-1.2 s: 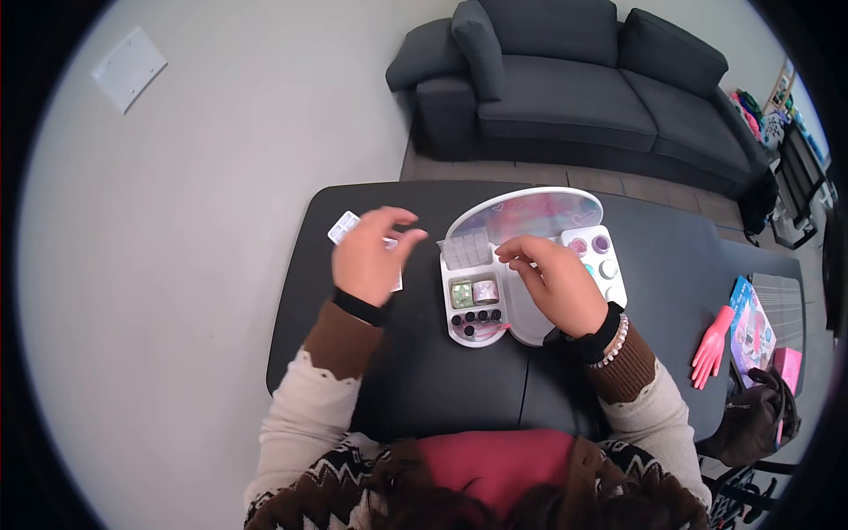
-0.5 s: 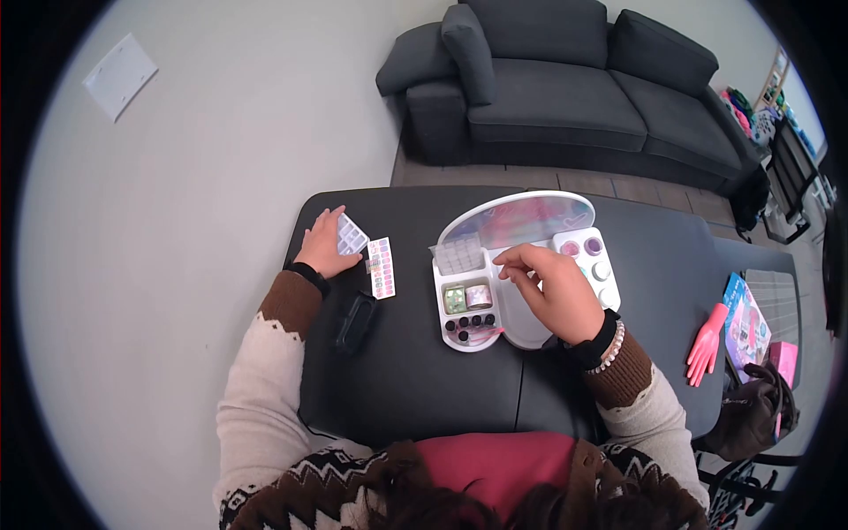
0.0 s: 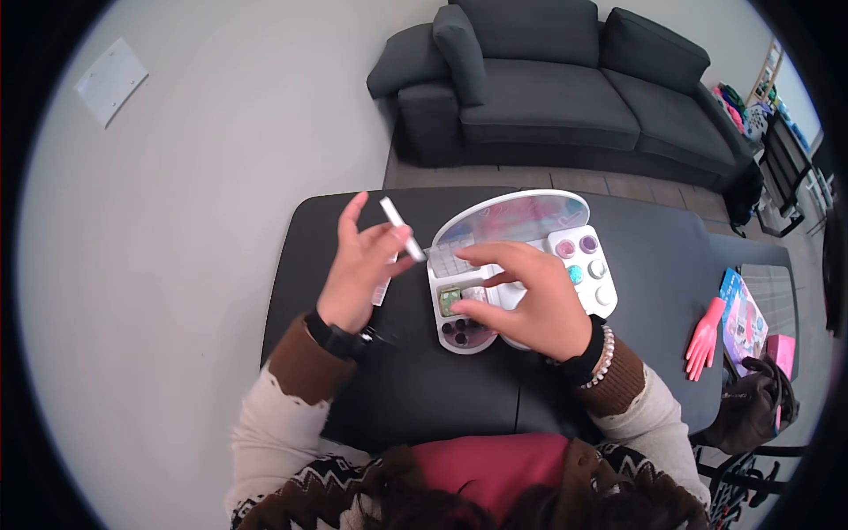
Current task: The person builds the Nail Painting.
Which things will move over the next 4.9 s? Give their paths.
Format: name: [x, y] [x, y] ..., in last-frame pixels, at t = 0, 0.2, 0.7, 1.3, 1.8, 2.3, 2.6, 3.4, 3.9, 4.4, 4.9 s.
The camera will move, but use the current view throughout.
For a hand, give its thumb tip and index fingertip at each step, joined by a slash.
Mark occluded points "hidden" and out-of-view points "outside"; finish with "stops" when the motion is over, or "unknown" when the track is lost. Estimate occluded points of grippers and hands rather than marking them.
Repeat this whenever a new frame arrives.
white plastic box of nail tips: [403, 231] [439, 246] [478, 206] [444, 252] [454, 248] stops
colorful nail sticker sheet: [382, 286] [382, 286] [382, 286] [379, 276] [378, 272] [383, 265] [446, 285] [466, 268] [461, 269] stops
left hand: [402, 226]/[366, 197] [440, 247]/[395, 203] [434, 263]/[428, 256] [404, 264]/[396, 255] [382, 263]/[373, 246] [385, 251]/[377, 245] [433, 268]/[425, 259] [439, 273]/[438, 268] [440, 271]/[438, 266] [438, 276]/[446, 270] [431, 274]/[430, 265]
right hand: [467, 296]/[466, 252] [463, 274]/[460, 239] [509, 214]/[510, 181] [474, 242]/[469, 232] [486, 241]/[483, 225] [489, 268]/[485, 254] [475, 279]/[473, 263] [495, 264]/[490, 260] [563, 256]/[566, 224] [716, 329]/[730, 310] [692, 343]/[719, 321]

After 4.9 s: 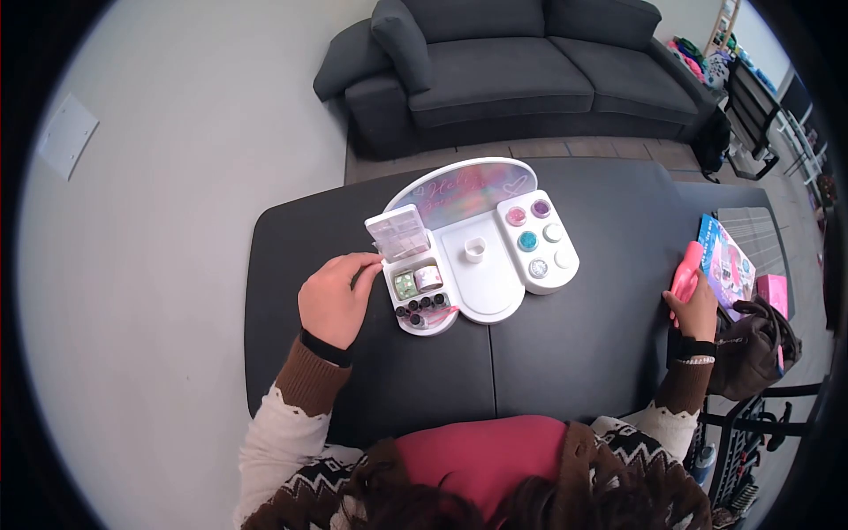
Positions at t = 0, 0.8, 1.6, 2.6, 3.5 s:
pink practice hand: [685, 281] [508, 233] [474, 240] [495, 235] [495, 235]
left hand: [376, 262]/[374, 253] [387, 294]/[380, 279] [385, 280]/[379, 261] [360, 245]/[380, 235] [363, 250]/[375, 278]
right hand: [671, 294]/[698, 267] [509, 254]/[513, 194] [468, 265]/[475, 213] [610, 218]/[587, 209] [608, 216]/[598, 244]

